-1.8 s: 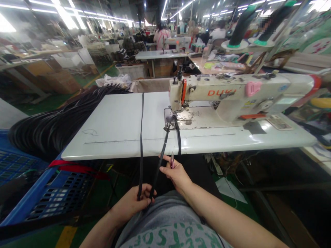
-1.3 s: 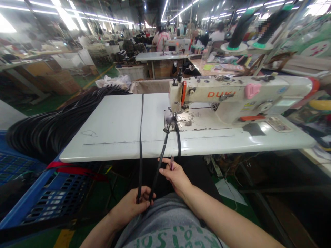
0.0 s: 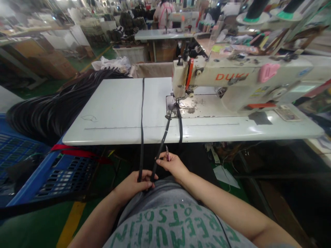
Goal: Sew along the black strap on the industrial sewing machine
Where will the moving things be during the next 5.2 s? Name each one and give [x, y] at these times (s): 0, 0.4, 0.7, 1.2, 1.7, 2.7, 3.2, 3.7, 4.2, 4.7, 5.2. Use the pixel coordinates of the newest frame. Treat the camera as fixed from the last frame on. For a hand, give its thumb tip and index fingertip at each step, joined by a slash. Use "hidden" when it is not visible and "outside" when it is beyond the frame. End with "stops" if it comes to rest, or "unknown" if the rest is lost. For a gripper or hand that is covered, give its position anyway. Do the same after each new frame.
pink-handled thread snips: [168, 154] [167, 155] [168, 156] [169, 156] [168, 172] [169, 158] [170, 160] [168, 168] stops
left hand: [153, 186]/[156, 180] [153, 185]/[157, 181] [154, 185]/[158, 180] [153, 186]/[158, 180] [153, 188]/[154, 182] [158, 181]/[160, 175] [161, 174]/[158, 170] [160, 173]/[161, 172] [160, 173]/[162, 169] stops
right hand: [155, 161]/[157, 159] [155, 162]/[159, 162] [155, 162]/[159, 162] [156, 162]/[160, 163] [160, 175]/[160, 172] [159, 162]/[162, 164] [161, 164]/[163, 164] [167, 170]/[168, 171] [167, 171]/[169, 171] [167, 171]/[169, 171] [165, 171]/[168, 175]

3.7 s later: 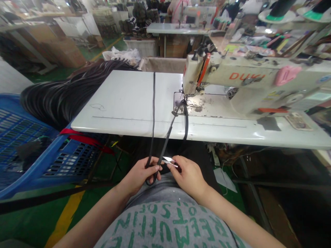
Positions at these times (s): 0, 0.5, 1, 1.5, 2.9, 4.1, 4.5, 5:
left hand: [163, 165]/[163, 165] [163, 165]/[164, 162] [163, 165]/[165, 163] [162, 166]/[165, 162] [162, 167]/[164, 162] [162, 157]/[159, 161] [164, 162]/[159, 160] [162, 162]/[164, 161]

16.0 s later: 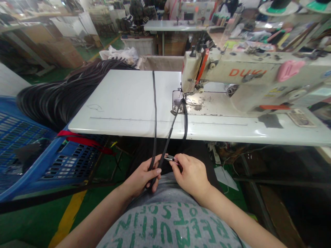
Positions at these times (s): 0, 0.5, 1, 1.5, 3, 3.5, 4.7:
long black strap: [161, 161] [161, 161] [161, 160] [159, 165] [160, 162] [163, 158] [169, 159]
pink-handled thread snips: [173, 159] [172, 159] [175, 158] [172, 151] [174, 148] [181, 145] [182, 146]
left hand: [164, 168]/[167, 155] [164, 168]/[167, 155] [163, 168]/[166, 157] [159, 176]/[160, 177] [155, 167]/[158, 165] [152, 165]/[152, 159] [161, 170]/[162, 159]
right hand: [172, 161]/[174, 164] [169, 159]/[173, 165] [170, 161]/[175, 164] [161, 152]/[167, 159] [166, 150]/[165, 153] [172, 146]/[171, 148] [173, 147]/[171, 149]

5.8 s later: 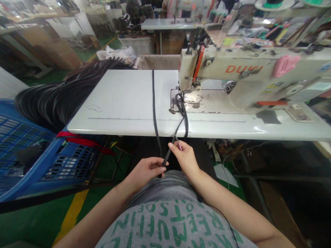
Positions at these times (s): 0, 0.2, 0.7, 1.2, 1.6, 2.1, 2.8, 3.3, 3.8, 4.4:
pink-handled thread snips: [178, 144] [174, 147] [174, 159] [173, 161] stops
right hand: [169, 143]/[175, 151] [169, 149]/[171, 152] [175, 161]/[176, 161] [174, 163]/[176, 164] [174, 163]/[176, 164] [172, 163]/[175, 165] [173, 163]/[175, 165] [173, 162]/[175, 165] [172, 162]/[174, 166] [170, 164]/[174, 168]

